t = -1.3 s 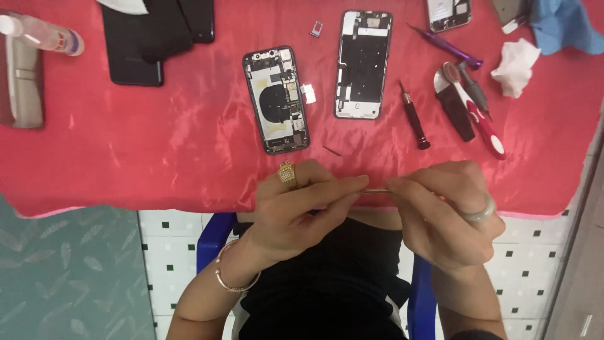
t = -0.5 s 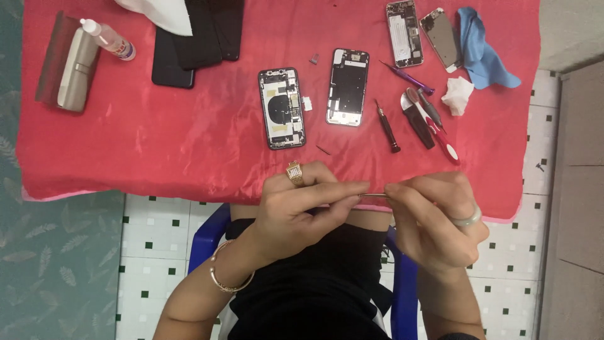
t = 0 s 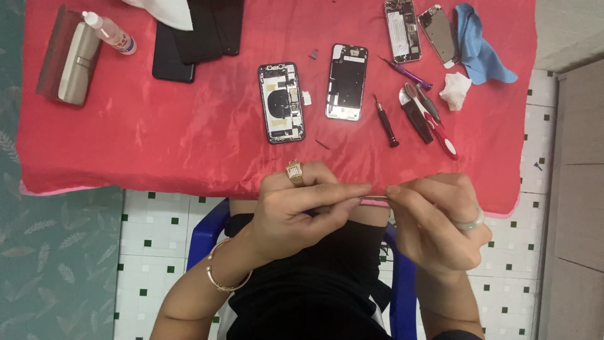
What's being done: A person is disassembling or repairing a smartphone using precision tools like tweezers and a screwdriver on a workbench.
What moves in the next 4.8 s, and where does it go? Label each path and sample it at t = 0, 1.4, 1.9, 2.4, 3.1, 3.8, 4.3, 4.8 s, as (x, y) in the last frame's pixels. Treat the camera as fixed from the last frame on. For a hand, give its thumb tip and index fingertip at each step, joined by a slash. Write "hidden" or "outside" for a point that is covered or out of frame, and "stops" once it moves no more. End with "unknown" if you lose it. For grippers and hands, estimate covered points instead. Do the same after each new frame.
metal tweezers: (377, 197) (379, 192) (380, 189) (378, 174) (341, 153) (351, 172) (353, 179) (354, 181)
left hand: (360, 195)/(366, 182) (357, 189)/(366, 178) (358, 187)/(367, 173) (347, 168)/(352, 160) (315, 154)/(317, 150) (336, 170)/(337, 162) (341, 178)/(343, 170) (343, 178)/(345, 172)
right hand: (388, 183)/(392, 190) (389, 181)/(394, 184) (390, 177)/(393, 181) (386, 163)/(387, 173) (351, 152)/(348, 149) (366, 164)/(363, 171) (363, 166)/(362, 178) (365, 168)/(362, 180)

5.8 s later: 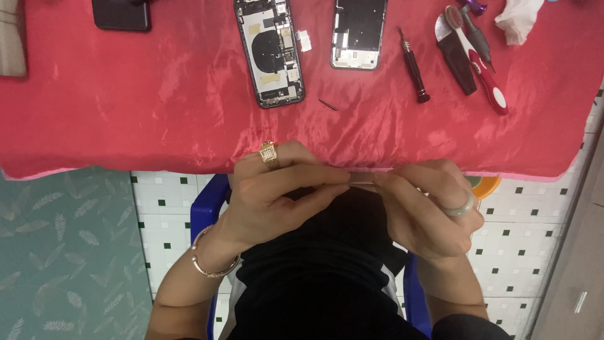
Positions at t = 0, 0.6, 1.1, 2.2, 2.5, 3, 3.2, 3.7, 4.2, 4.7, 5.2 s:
metal tweezers: (365, 183) (365, 187) (367, 193) (395, 288) (403, 334) outside outside outside stops
left hand: (346, 182)/(344, 173) (346, 186)/(341, 178) (346, 191)/(341, 185) (365, 295)/(357, 288) outside outside outside outside outside outside outside
right hand: (380, 169)/(383, 174) (378, 170)/(381, 177) (387, 176)/(386, 184) (426, 272)/(422, 285) (456, 307)/(439, 330) (468, 337)/outside (457, 327)/outside (457, 321)/outside (459, 325)/outside (457, 319)/outside (450, 318)/outside

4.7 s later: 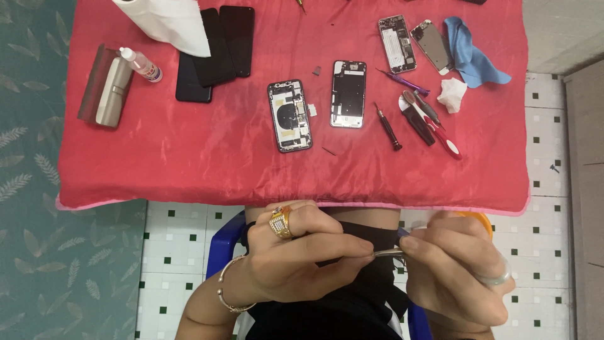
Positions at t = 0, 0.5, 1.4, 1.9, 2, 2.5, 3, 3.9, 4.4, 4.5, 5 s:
metal tweezers: (390, 252) (390, 253) (391, 252) (389, 253) (389, 253) (388, 252) (388, 251) (383, 248) (379, 179) (379, 180) (390, 102)
left hand: (374, 247)/(366, 241) (375, 248)/(365, 244) (376, 251)/(367, 242) (374, 250)/(365, 241) (372, 251)/(363, 241) (372, 249)/(364, 243) (370, 248)/(364, 240) (369, 242)/(359, 239) (369, 161)/(363, 158) (368, 138)/(363, 136) (350, 71)/(350, 69)
right hand: (409, 224)/(408, 241) (405, 226)/(408, 240) (407, 225)/(409, 241) (411, 225)/(408, 243) (414, 224)/(408, 240) (417, 226)/(408, 241) (415, 222)/(408, 240) (408, 222)/(412, 243) (388, 170)/(393, 166) (428, 166)/(410, 168) (401, 100)/(398, 96)

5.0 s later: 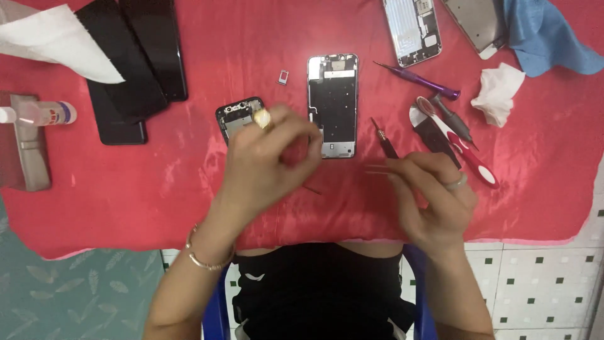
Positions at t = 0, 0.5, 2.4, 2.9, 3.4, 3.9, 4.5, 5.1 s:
metal tweezers: (382, 170) (395, 142) (360, 90) (351, 88) (352, 88) (349, 89) (349, 88) (353, 92)
left hand: (314, 133)/(313, 137) (325, 86)/(321, 87) (422, 292)/(428, 291) (392, 271)/(385, 271) (392, 272)/(387, 272) (396, 270)/(386, 275) (397, 272)/(388, 276) (391, 266)/(393, 267)
right hand: (400, 167)/(394, 163) (405, 141)/(407, 135) (365, 91)/(361, 87) (357, 84)/(361, 85) (359, 81)/(360, 85) (356, 83)/(357, 87) (357, 80)/(359, 86) (363, 81)/(363, 91)

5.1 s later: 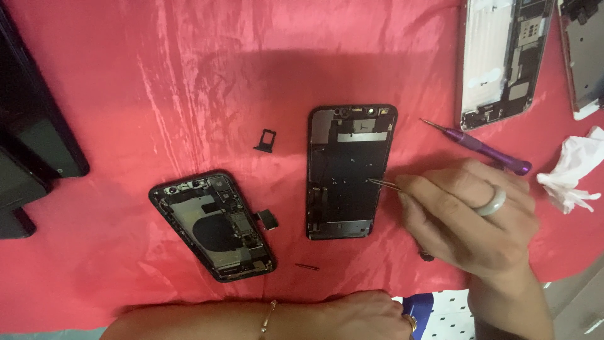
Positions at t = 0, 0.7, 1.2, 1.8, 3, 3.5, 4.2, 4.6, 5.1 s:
metal tweezers: (389, 185) (388, 187) (392, 199) (397, 208) (391, 198) (395, 195) stops
left hand: outside/(397, 335) outside outside outside/(392, 337) (400, 335)/(395, 328) stops
right hand: (410, 171)/(406, 186) (401, 178)/(401, 184) (403, 192)/(406, 192) (411, 207)/(412, 204) (410, 191)/(410, 197) (414, 187)/(410, 191) (406, 191)/(409, 195) (405, 188)/(409, 194) (402, 187)/(405, 191)

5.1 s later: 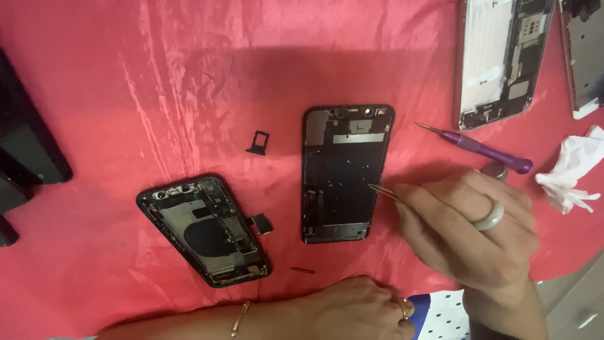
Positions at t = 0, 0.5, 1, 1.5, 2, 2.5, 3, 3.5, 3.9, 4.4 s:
right hand: (399, 187)/(402, 191) (402, 186)/(405, 190) (404, 191)/(405, 191) (398, 187)/(402, 194) (397, 187)/(401, 192) (404, 187)/(402, 186) (416, 184)/(412, 181) (409, 184)/(408, 180) (409, 180)/(407, 182) (407, 176)/(402, 178)

